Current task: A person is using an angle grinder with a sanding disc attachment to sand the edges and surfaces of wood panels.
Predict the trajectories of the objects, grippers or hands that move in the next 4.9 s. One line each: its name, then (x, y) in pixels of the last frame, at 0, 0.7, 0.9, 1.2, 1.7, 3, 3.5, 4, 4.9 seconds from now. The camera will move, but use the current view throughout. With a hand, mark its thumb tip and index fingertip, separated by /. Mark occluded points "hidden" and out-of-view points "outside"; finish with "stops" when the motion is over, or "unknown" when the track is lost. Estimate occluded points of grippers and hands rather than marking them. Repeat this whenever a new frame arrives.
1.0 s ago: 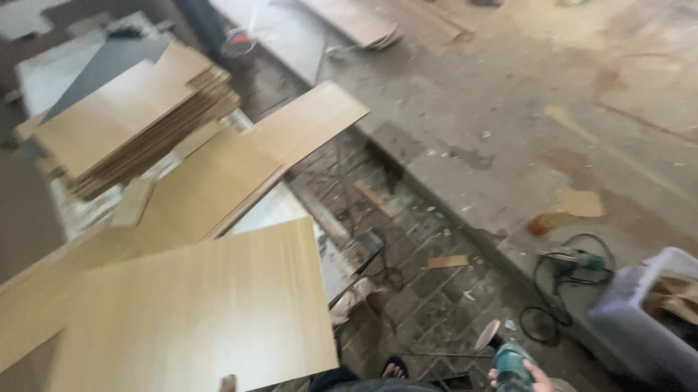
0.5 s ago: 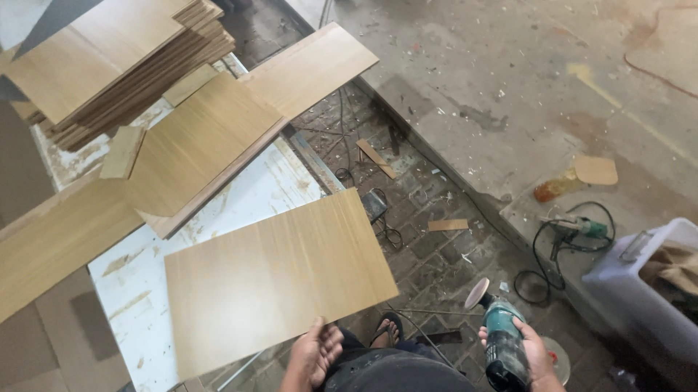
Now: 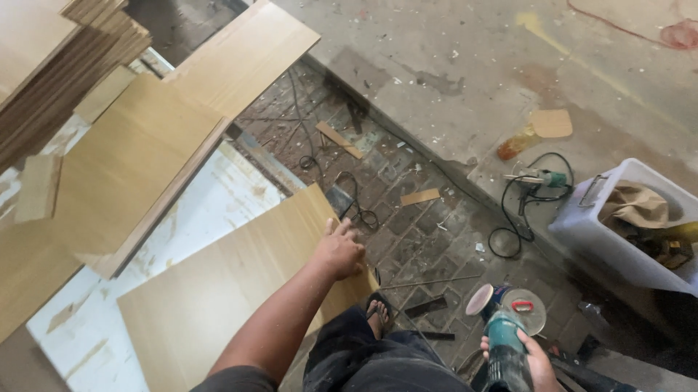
light wood rectangular panel: (245, 299) (256, 243) (259, 244) (262, 243) (262, 248) (262, 250) (263, 250) (265, 250) (259, 245)
teal angle grinder with sanding disc: (505, 343) (501, 283) (492, 243) (448, 204) (434, 203) (380, 160) (357, 140) (335, 124) (370, 148)
left hand: (364, 272)/(363, 253) (374, 203)/(368, 198) (343, 176)/(333, 164) (290, 213)/(261, 208) (294, 210)/(260, 205) stops
right hand: (518, 329)/(485, 337) (513, 269)/(479, 282) (496, 223)/(474, 242) (421, 185)/(425, 194) (407, 192)/(410, 199) (354, 148)/(372, 161) (334, 127)/(350, 141) (314, 111)/(328, 124) (347, 136)/(363, 147)

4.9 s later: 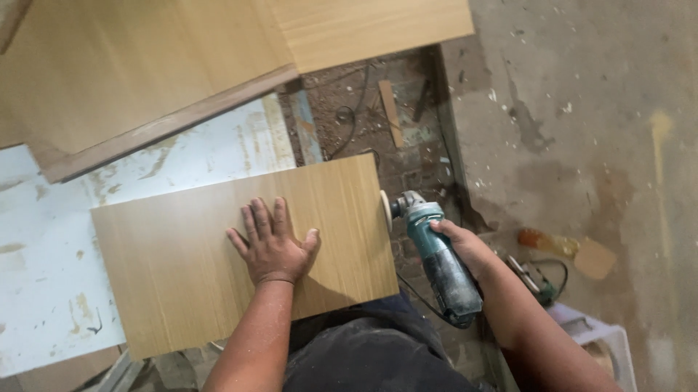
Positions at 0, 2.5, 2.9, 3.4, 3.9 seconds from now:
light wood rectangular panel: (249, 253) (260, 265) (279, 264) (271, 267) (272, 267)
teal angle grinder with sanding disc: (438, 257) outside outside outside outside
left hand: (313, 237)/(280, 200) (183, 255)/(171, 215) (200, 275)/(191, 227) (200, 284)/(199, 237) (201, 285)/(201, 235)
right hand: (424, 222)/(431, 244) outside outside outside outside

